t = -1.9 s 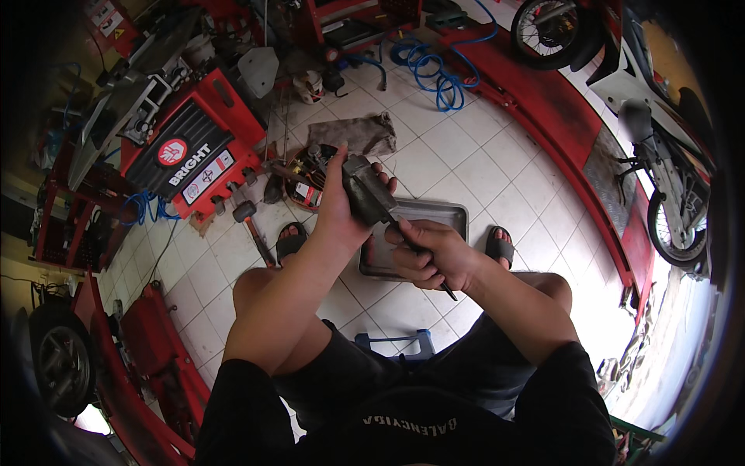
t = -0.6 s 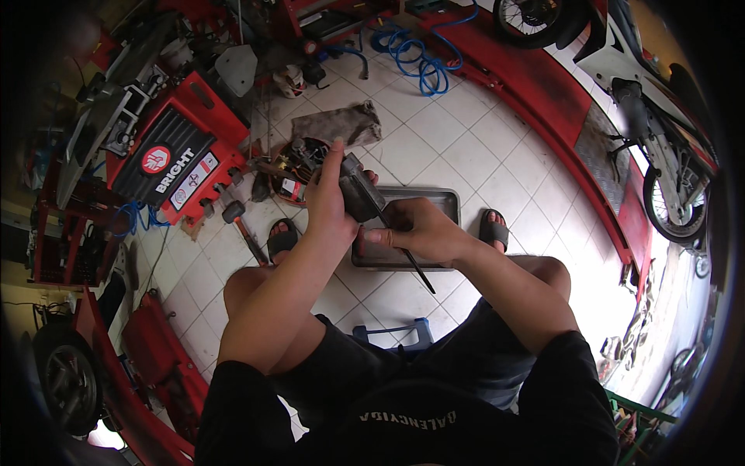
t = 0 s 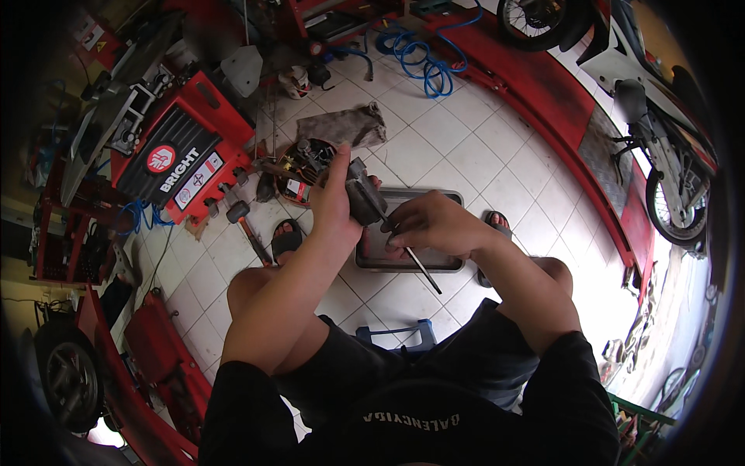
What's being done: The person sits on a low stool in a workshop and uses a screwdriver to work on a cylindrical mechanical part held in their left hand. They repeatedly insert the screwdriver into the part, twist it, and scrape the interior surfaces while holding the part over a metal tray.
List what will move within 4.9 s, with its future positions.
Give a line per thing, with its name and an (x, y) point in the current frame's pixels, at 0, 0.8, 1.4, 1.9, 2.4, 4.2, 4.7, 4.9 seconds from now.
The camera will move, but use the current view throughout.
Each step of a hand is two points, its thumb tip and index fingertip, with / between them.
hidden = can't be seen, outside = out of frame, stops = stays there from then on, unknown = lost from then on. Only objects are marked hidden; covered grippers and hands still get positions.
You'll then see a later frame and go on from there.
round metal motor end cap: (354, 170) (354, 170) (355, 170) (368, 176) (363, 173) (357, 168) stops
left hand: (341, 148)/(355, 160) (339, 148)/(357, 161) (343, 146)/(354, 164) (359, 150)/(362, 168) (352, 147)/(362, 162) (345, 143)/(358, 158) stops
right hand: (395, 242)/(388, 227) (392, 247)/(394, 232) (392, 245)/(395, 230) (398, 240)/(393, 246) (395, 248)/(401, 231) (402, 253)/(399, 244) (401, 267)/(396, 247) (396, 267)/(388, 253)

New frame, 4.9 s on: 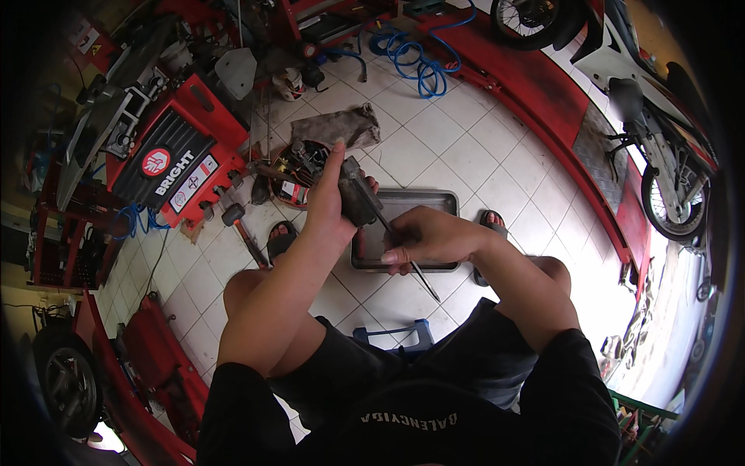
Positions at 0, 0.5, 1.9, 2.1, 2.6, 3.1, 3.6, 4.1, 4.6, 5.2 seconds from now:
long black screwdriver shaft: (402, 248) (403, 252) (395, 259) (399, 256) (400, 254) (399, 252) (402, 252) (394, 255) (396, 232) (402, 223)
dark cylindrical motor housing: (359, 202) (359, 201) (358, 201) (356, 200) (356, 199) (355, 198) (354, 198) (355, 197) (342, 187) (334, 182)
round metal motor end cap: (350, 169) (351, 168) (348, 167) (346, 166) (347, 165) (344, 164) (343, 164) (344, 164) (327, 157) (316, 150)
left hand: (337, 143)/(352, 161) (337, 143)/(352, 161) (336, 143)/(353, 162) (334, 142)/(351, 161) (334, 141)/(351, 159) (330, 140)/(350, 158) (330, 141)/(348, 159) (331, 139)/(347, 163) (314, 135)/(337, 150) (307, 128)/(331, 142)
right hand: (391, 267)/(382, 253) (397, 271)/(393, 257) (389, 255)/(383, 252) (385, 261)/(385, 253) (388, 264)/(385, 253) (392, 262)/(384, 249) (394, 265)/(389, 251) (394, 263)/(384, 250) (404, 248)/(395, 239) (402, 228)/(397, 222)

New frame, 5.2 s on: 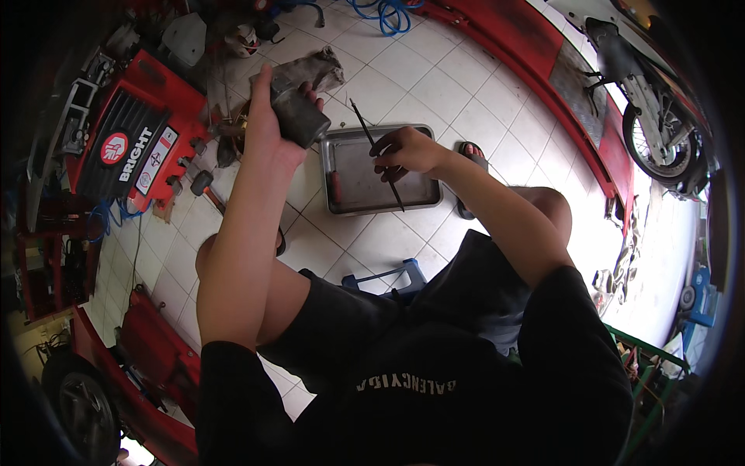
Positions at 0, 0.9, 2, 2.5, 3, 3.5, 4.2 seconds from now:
long black screwdriver shaft: (380, 157) (381, 220) (399, 86) (371, 104) (379, 101) (407, 118) (397, 134)
dark cylindrical motor housing: (300, 119) (238, 132) (303, 117) (344, 123) (341, 120) (364, 122) (366, 143)
round metal motor end cap: (277, 89) hidden (272, 93) (305, 101) (302, 93) (328, 109) (320, 123)
left hand: (266, 66)/(294, 78) (178, 90)/(199, 95) (289, 72)/(292, 76) (337, 94)/(318, 74) (307, 77)/(324, 83) (316, 73)/(346, 99) (334, 85)/(341, 117)
right hand: (380, 162)/(375, 157) (377, 219)/(374, 217) (372, 115)/(380, 100) (343, 152)/(361, 110) (348, 138)/(368, 124) (378, 127)/(379, 132) (369, 136)/(363, 141)

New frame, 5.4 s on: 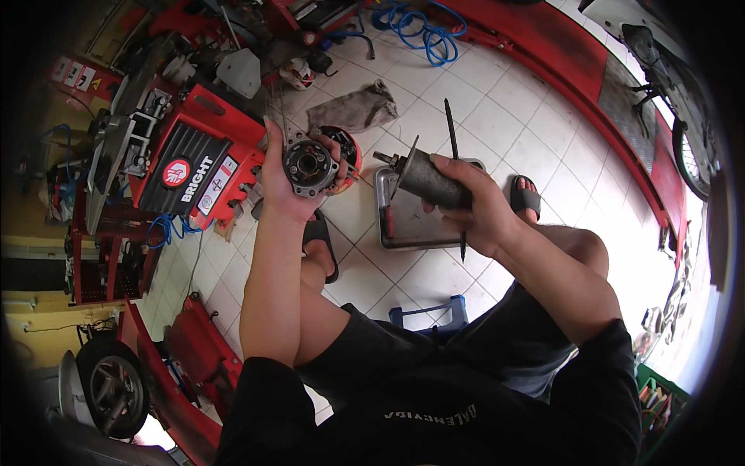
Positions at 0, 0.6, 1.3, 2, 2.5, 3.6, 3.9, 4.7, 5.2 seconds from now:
long black screwdriver shaft: (458, 175) (499, 148) (536, 106) (512, 152) (505, 153) (453, 140) (435, 144) (479, 141) (510, 114)
dark cylindrical motor housing: (433, 183) (495, 78) (508, 85) (495, 93) (490, 94) (419, 147) (402, 154) (437, 160) (489, 75)
round metal motor end cap: (310, 164) (393, 216) hidden hidden hidden (409, 228) stops
motor armature with shaft: (393, 162) hidden hidden hidden hidden (381, 129) (366, 140) (237, 143) (347, 154)
left hand: (265, 122)/(323, 144) (391, 188)/(394, 203) (412, 220)/(407, 225) (411, 225)/(406, 230) (411, 224)/(406, 228) (354, 120)/(383, 106) (342, 129)/(366, 123) (194, 142)/(205, 134) (347, 138)/(349, 135)
right hand: (442, 158)/(426, 177) (517, 69)/(492, 74) (536, 90)/(501, 110) (525, 92)/(491, 114) (511, 91)/(486, 97) (429, 128)/(426, 138) (405, 143)/(410, 149) (455, 150)/(448, 155) (514, 65)/(490, 71)

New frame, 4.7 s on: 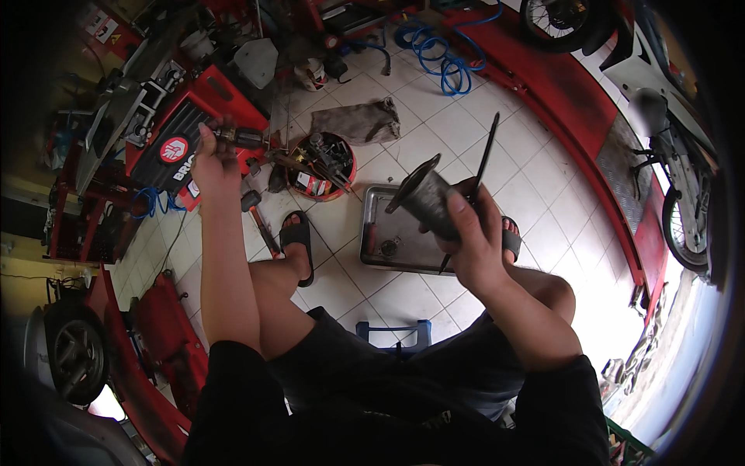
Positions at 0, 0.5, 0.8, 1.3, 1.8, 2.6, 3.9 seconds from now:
long black screwdriver shaft: (475, 191) (509, 167) (529, 187) (547, 221) (548, 176) (460, 139) (402, 171)
dark cylindrical motor housing: (432, 202) (498, 128) (540, 128) (562, 151) (528, 150) (423, 155) (298, 152)
motor armature with shaft: (242, 137) (345, 171) (402, 219) hidden hidden hidden hidden
left hand: (200, 128)/(212, 122) (348, 156)/(351, 153) (402, 202)/(401, 203) (403, 237)/(402, 239) (406, 232)/(401, 233) (382, 176)/(389, 152) (329, 131)/(302, 118)
right hand: (451, 197)/(443, 198) (524, 123)/(500, 124) (569, 136)/(539, 136) (592, 150)/(554, 150) (557, 147)/(519, 153) (446, 139)/(424, 147) (393, 191)/(380, 193)

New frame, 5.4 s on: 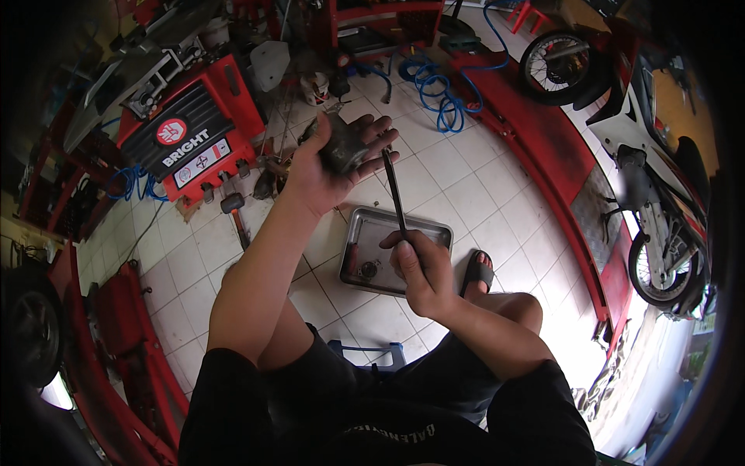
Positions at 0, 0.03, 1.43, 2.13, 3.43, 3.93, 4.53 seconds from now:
long black screwdriver shaft: (399, 216) (399, 216) (394, 212) (399, 215) (502, 210) (547, 196) (481, 182)
dark cylindrical motor housing: (339, 144) (338, 145) (359, 172) (366, 176) (531, 165) (600, 180) (443, 133)
left hand: (316, 111)/(371, 119) (314, 111)/(373, 119) (346, 156)/(403, 147) (355, 166)/(417, 137) (394, 206)/(431, 164) (401, 198)/(429, 161) (393, 198)/(421, 165)
right hand: (400, 243)/(383, 243) (399, 246)/(383, 245) (401, 237)/(386, 254) (406, 236)/(397, 250) (502, 199)/(482, 208) (543, 204)/(518, 205) (483, 202)/(466, 214)

